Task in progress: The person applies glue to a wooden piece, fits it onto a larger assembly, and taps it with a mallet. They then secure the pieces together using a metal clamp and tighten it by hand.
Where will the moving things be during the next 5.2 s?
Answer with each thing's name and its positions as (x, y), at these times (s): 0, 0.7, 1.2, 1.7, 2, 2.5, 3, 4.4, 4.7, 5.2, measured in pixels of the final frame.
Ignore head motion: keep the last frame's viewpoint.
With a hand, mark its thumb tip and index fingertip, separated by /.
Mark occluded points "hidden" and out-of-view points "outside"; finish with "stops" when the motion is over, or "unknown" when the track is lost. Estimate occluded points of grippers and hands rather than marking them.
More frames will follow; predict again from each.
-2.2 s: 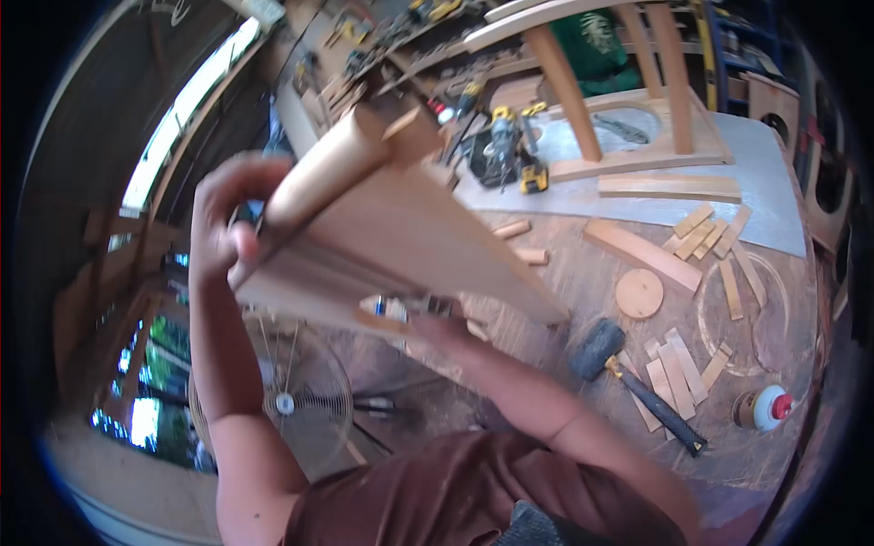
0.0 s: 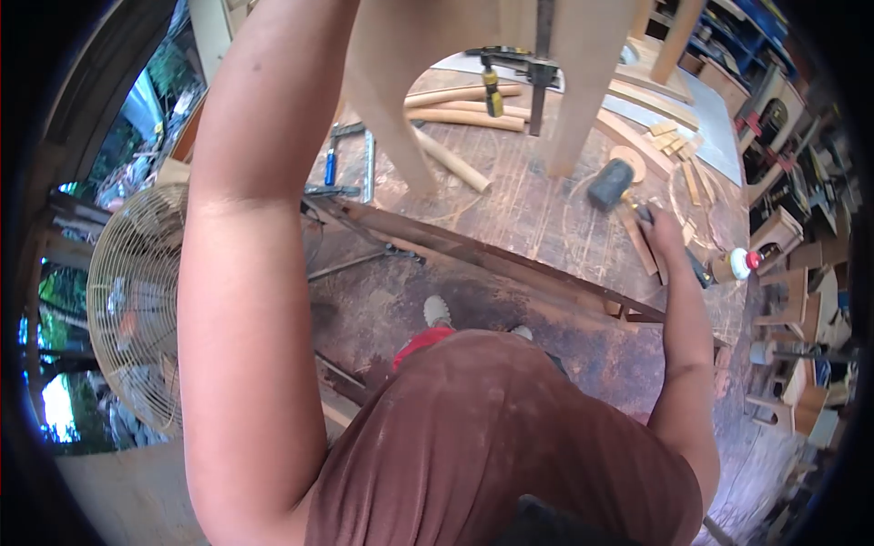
wooden arched panel with rounded top rail: hidden hidden (400, 16) (399, 15) (404, 13) outside (473, 9) outside outside (472, 12)
long bar clamp with blue handle: (366, 164) (366, 164) (366, 164) (336, 126) (338, 129) (386, 228) (471, 316) (633, 290) (651, 262) (651, 235)
bar clamp with yellow handle: hidden hidden (452, 50) (445, 47) (465, 44) (518, 59) (540, 67) (526, 64) (518, 47) (542, 66)

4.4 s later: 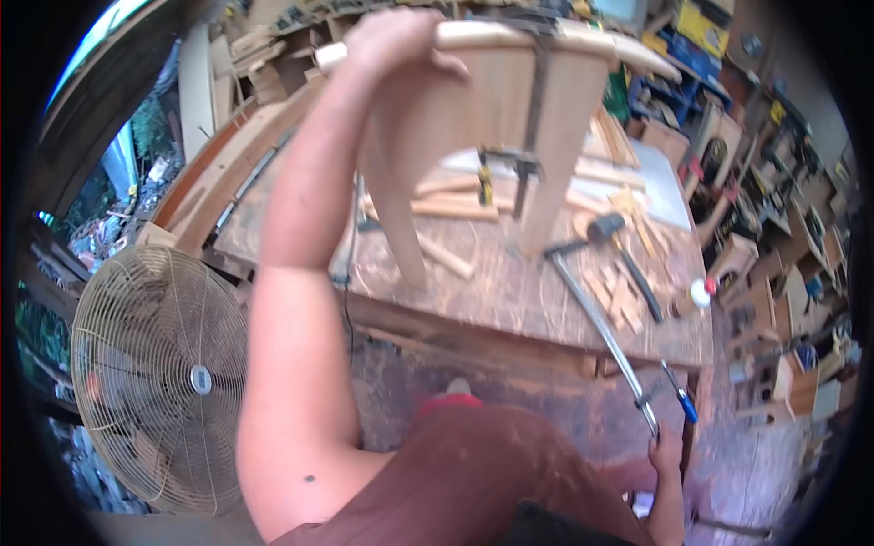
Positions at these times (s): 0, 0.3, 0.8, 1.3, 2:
wooden arched panel with rounded top rail: (485, 109) (475, 101) (482, 118) (470, 134) (469, 120)
long bar clamp with blue handle: (610, 341) (622, 313) (619, 293) (612, 292) (383, 230)
bar clamp with yellow handle: (526, 164) (522, 151) (532, 163) (523, 174) (502, 160)
left hand: (461, 72)/(435, 30) (458, 68)/(425, 33) (462, 73)/(428, 30) (457, 74)/(430, 34) (314, 149)/(296, 123)
right hand: (654, 438)/(658, 427) (691, 383)/(694, 376) (689, 349)/(696, 340) (601, 294)/(605, 274) (510, 36)/(515, 14)

